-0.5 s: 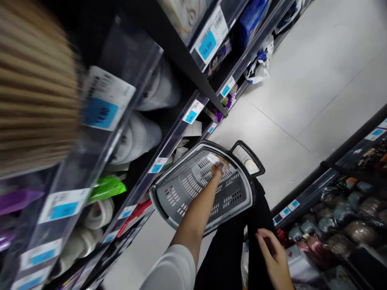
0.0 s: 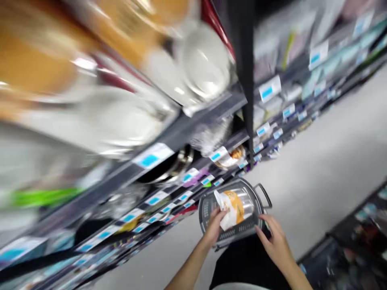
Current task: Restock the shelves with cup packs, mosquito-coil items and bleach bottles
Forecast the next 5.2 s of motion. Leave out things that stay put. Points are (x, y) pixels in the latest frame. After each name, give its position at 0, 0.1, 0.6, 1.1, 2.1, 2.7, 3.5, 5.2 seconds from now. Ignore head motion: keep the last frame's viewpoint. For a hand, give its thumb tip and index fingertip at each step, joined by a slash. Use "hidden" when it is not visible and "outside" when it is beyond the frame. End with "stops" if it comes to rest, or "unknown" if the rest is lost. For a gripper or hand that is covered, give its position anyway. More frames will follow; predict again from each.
clear cup pack with orange band: (233, 207) (228, 217) hidden hidden hidden hidden hidden hidden
left hand: (230, 211)/(229, 206) (214, 224)/(219, 212) unknown
right hand: (258, 228)/(258, 219) (245, 236)/(243, 220) unknown

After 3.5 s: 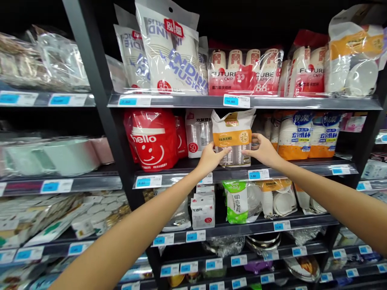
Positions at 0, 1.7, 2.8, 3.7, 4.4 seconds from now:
clear cup pack with orange band: (233, 139) (237, 140) (236, 141) (243, 140) (242, 141)
right hand: (239, 153)/(246, 136) (233, 135)/(246, 125) (245, 138)/(255, 131) (259, 156)/(257, 153) (259, 157)/(257, 155)

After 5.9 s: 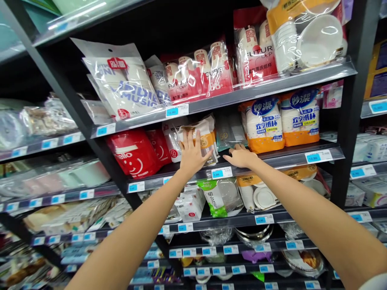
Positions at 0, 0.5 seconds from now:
left hand: (212, 149)/(198, 131) (211, 167)/(204, 152)

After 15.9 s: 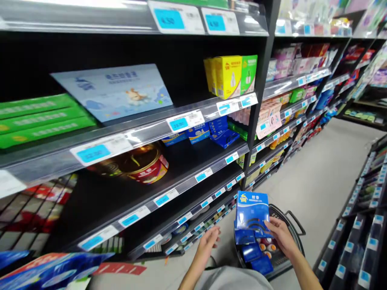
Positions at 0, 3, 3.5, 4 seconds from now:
blue mosquito-coil box: (252, 213) (189, 190) (191, 178) (197, 180)
blue mosquito-coil box: (226, 139) (220, 136) (214, 133) (214, 133)
left hand: (216, 230)/(219, 229) (175, 200)/(186, 202) (188, 189)/(194, 199) (196, 191)/(203, 196)
right hand: (264, 222)/(262, 223) (216, 140)/(224, 130) (195, 205)/(201, 171) (201, 201)/(203, 173)

